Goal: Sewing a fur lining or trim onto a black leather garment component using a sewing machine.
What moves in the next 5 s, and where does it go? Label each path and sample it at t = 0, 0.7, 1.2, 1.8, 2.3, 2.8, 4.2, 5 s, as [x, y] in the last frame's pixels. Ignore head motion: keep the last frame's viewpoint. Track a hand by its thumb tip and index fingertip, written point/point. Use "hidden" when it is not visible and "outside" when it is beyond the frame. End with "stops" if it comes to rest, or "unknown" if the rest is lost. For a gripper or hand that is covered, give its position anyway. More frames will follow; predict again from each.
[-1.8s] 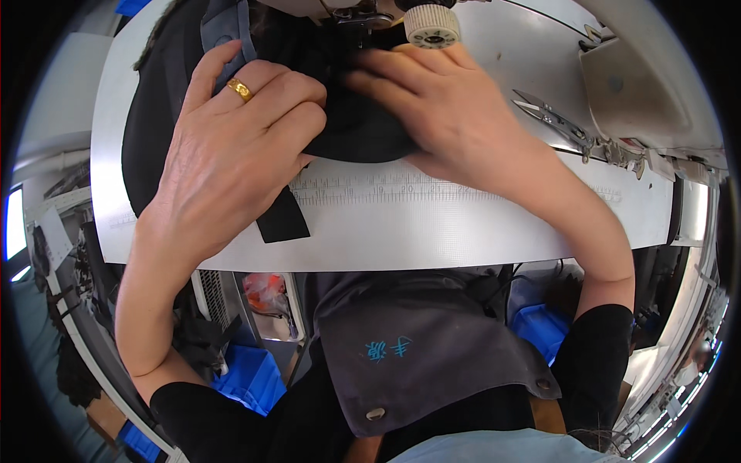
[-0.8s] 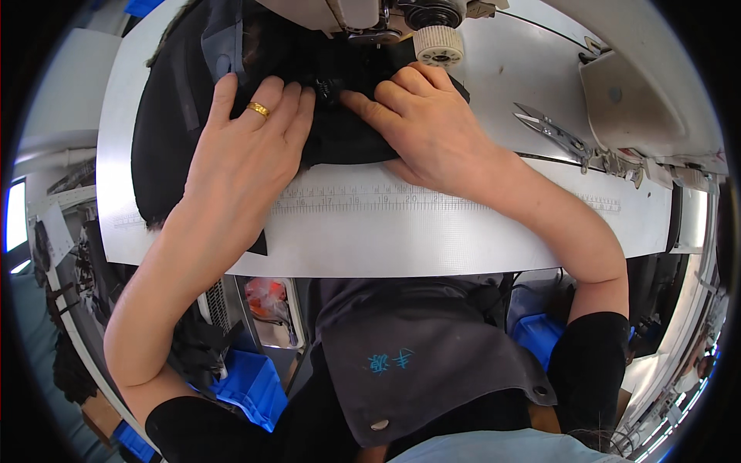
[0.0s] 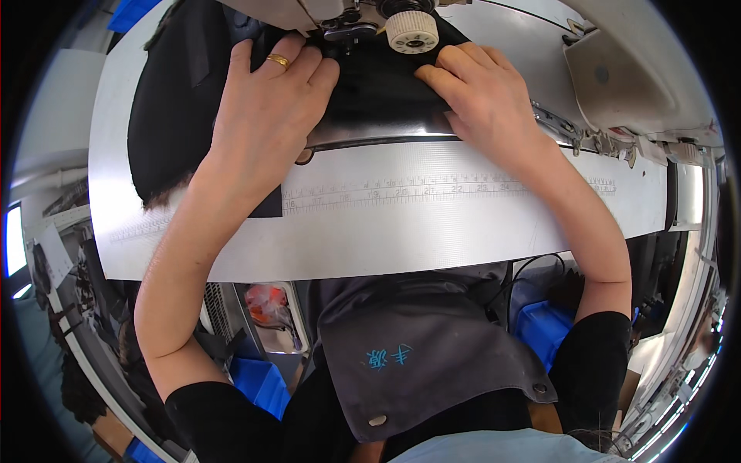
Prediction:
black fur-lined garment piece with strap: [318, 75] [254, 52] [261, 54] [289, 88] [296, 79] [287, 66] [306, 77] [290, 60]
left hand: [293, 111]/[316, 69] [311, 81]/[313, 66] [318, 99]/[329, 72] [319, 173]/[327, 154] [268, 140]/[282, 115] [295, 132]/[305, 118] [293, 151]/[336, 96] [292, 136]/[341, 68]
right hand: [444, 91]/[440, 86] [410, 73]/[393, 56] [427, 82]/[431, 80] [377, 141]/[359, 130] [398, 135]/[384, 122] [361, 125]/[352, 115] [404, 123]/[400, 115] [374, 132]/[352, 82]

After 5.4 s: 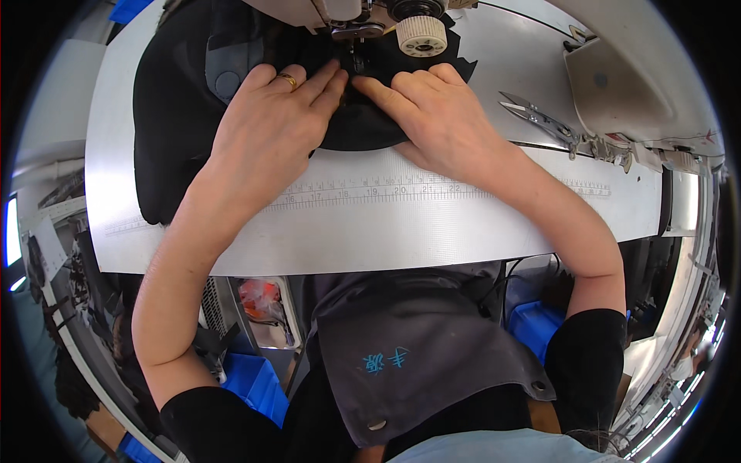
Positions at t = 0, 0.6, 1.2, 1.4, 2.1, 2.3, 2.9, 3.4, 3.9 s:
black fur-lined garment piece with strap: [295, 56] [295, 44] [321, 49] [336, 48] [344, 48] [335, 55] [334, 54] [313, 52] [304, 47]
left hand: [295, 117]/[329, 74] [314, 95]/[335, 61] [307, 89]/[324, 64] [286, 71]/[295, 44] [287, 72]/[292, 52] [286, 77]/[293, 57] [288, 74]/[291, 57] [309, 103]/[328, 77] [316, 106]/[345, 70]
right hand: [390, 133]/[364, 93] [417, 99]/[371, 47] [424, 68]/[400, 47] [432, 54]/[428, 45] [383, 86]/[367, 76] [363, 92]/[352, 95] [473, 134]/[480, 171] [526, 121]/[537, 110] [403, 104]/[376, 74]

